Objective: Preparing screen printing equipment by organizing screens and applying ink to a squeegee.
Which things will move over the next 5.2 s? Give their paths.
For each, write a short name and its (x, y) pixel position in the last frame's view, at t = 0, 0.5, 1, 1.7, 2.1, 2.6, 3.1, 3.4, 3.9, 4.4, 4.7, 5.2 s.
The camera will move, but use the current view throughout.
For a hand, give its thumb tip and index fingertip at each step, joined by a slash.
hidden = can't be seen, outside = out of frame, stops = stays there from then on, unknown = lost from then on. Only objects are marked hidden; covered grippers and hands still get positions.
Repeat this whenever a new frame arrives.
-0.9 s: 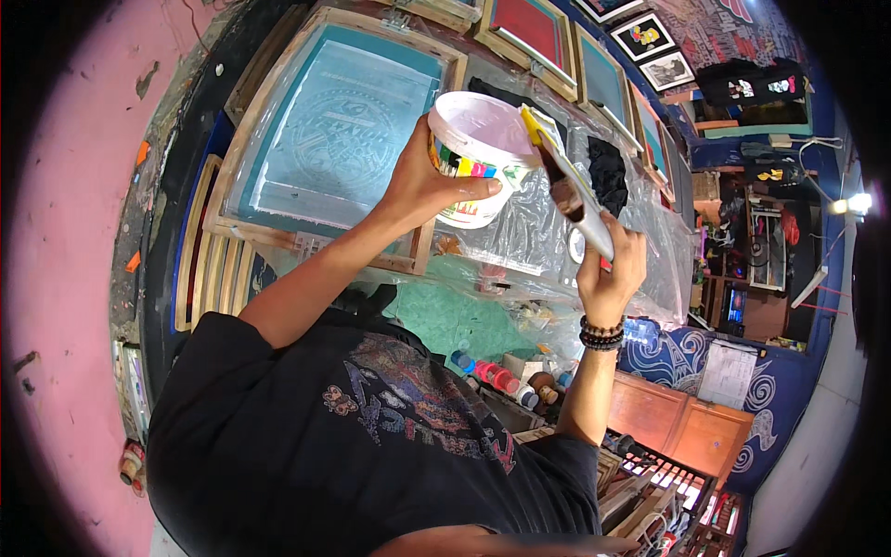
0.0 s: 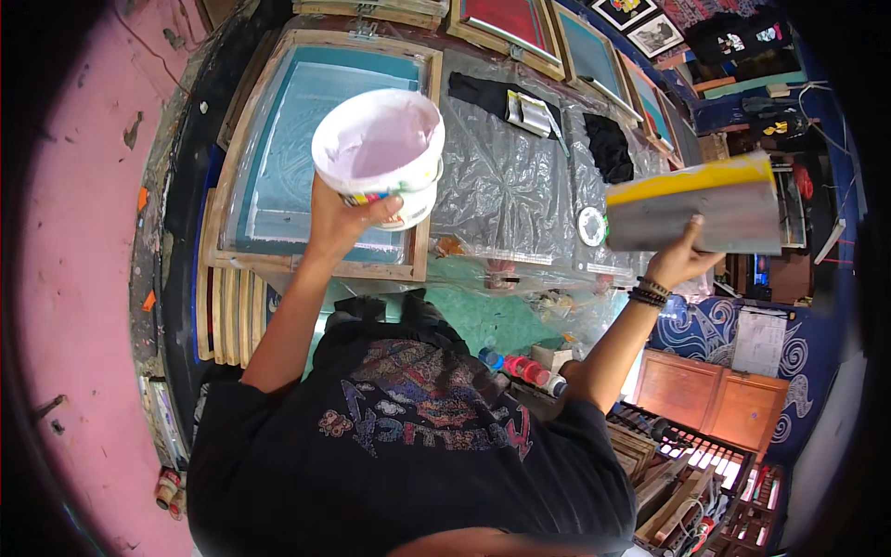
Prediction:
white tub of pale pink ink: (380, 156) (501, 183) (516, 185) stops
long metal squeegee with yellow blade: (692, 206) (637, 182) (601, 139) (560, 88) (523, 70) (495, 94) (499, 101) (508, 113) (504, 113) (488, 111) (495, 117) (496, 114)
stack of small metal squeegees: (530, 113) (530, 113) (530, 113) (530, 113) (530, 113) (533, 108) (574, 101) (612, 110) (603, 111) (560, 98) (532, 103) (524, 101)
left hand: (404, 203)/(377, 142) (512, 215)/(479, 172) (475, 214)/(452, 185) (512, 79)/(500, 80) (473, 64)/(458, 63) (438, 99)/(425, 97) (448, 103)/(434, 104) (475, 103)/(462, 108) (478, 101)/(471, 107) (469, 106)/(465, 114) (462, 115)/(465, 121) (465, 119)/(463, 124)
right hand: (697, 214)/(719, 221) (672, 206)/(667, 192) (629, 160)/(627, 151) (561, 109)/(550, 100) (536, 129)/(533, 138) (531, 121)/(523, 127) (571, 121)/(569, 120) (617, 134)/(612, 131) (610, 135)/(605, 132) (564, 121)/(559, 119) (533, 121)/(529, 121) (526, 118)/(521, 119)

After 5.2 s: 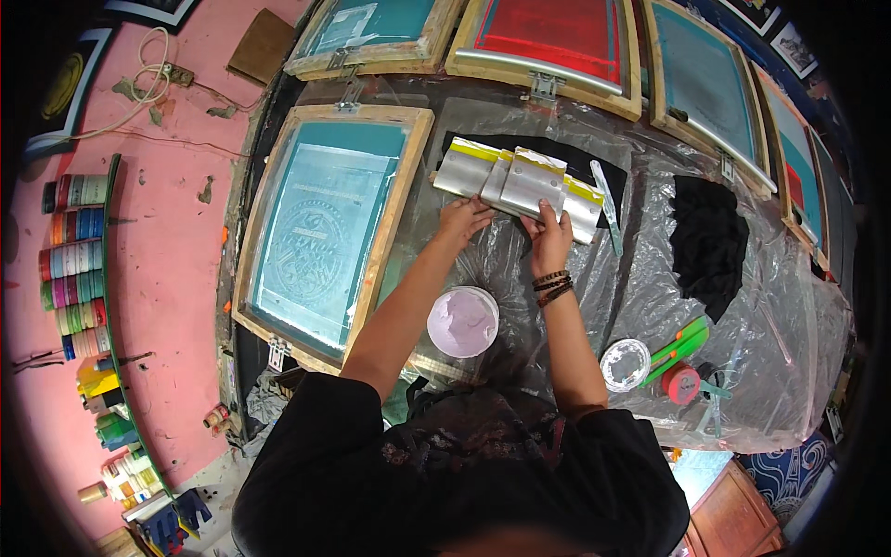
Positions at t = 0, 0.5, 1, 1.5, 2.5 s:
left hand: (476, 197)/(480, 200) (442, 226)/(445, 223) (366, 281)/(403, 265) (354, 299)/(402, 288) (445, 330)/(433, 292)
right hand: (544, 202)/(545, 200) (539, 205)/(547, 213) (599, 261)/(580, 250) (618, 368)/(578, 306) (630, 409)/(624, 397)

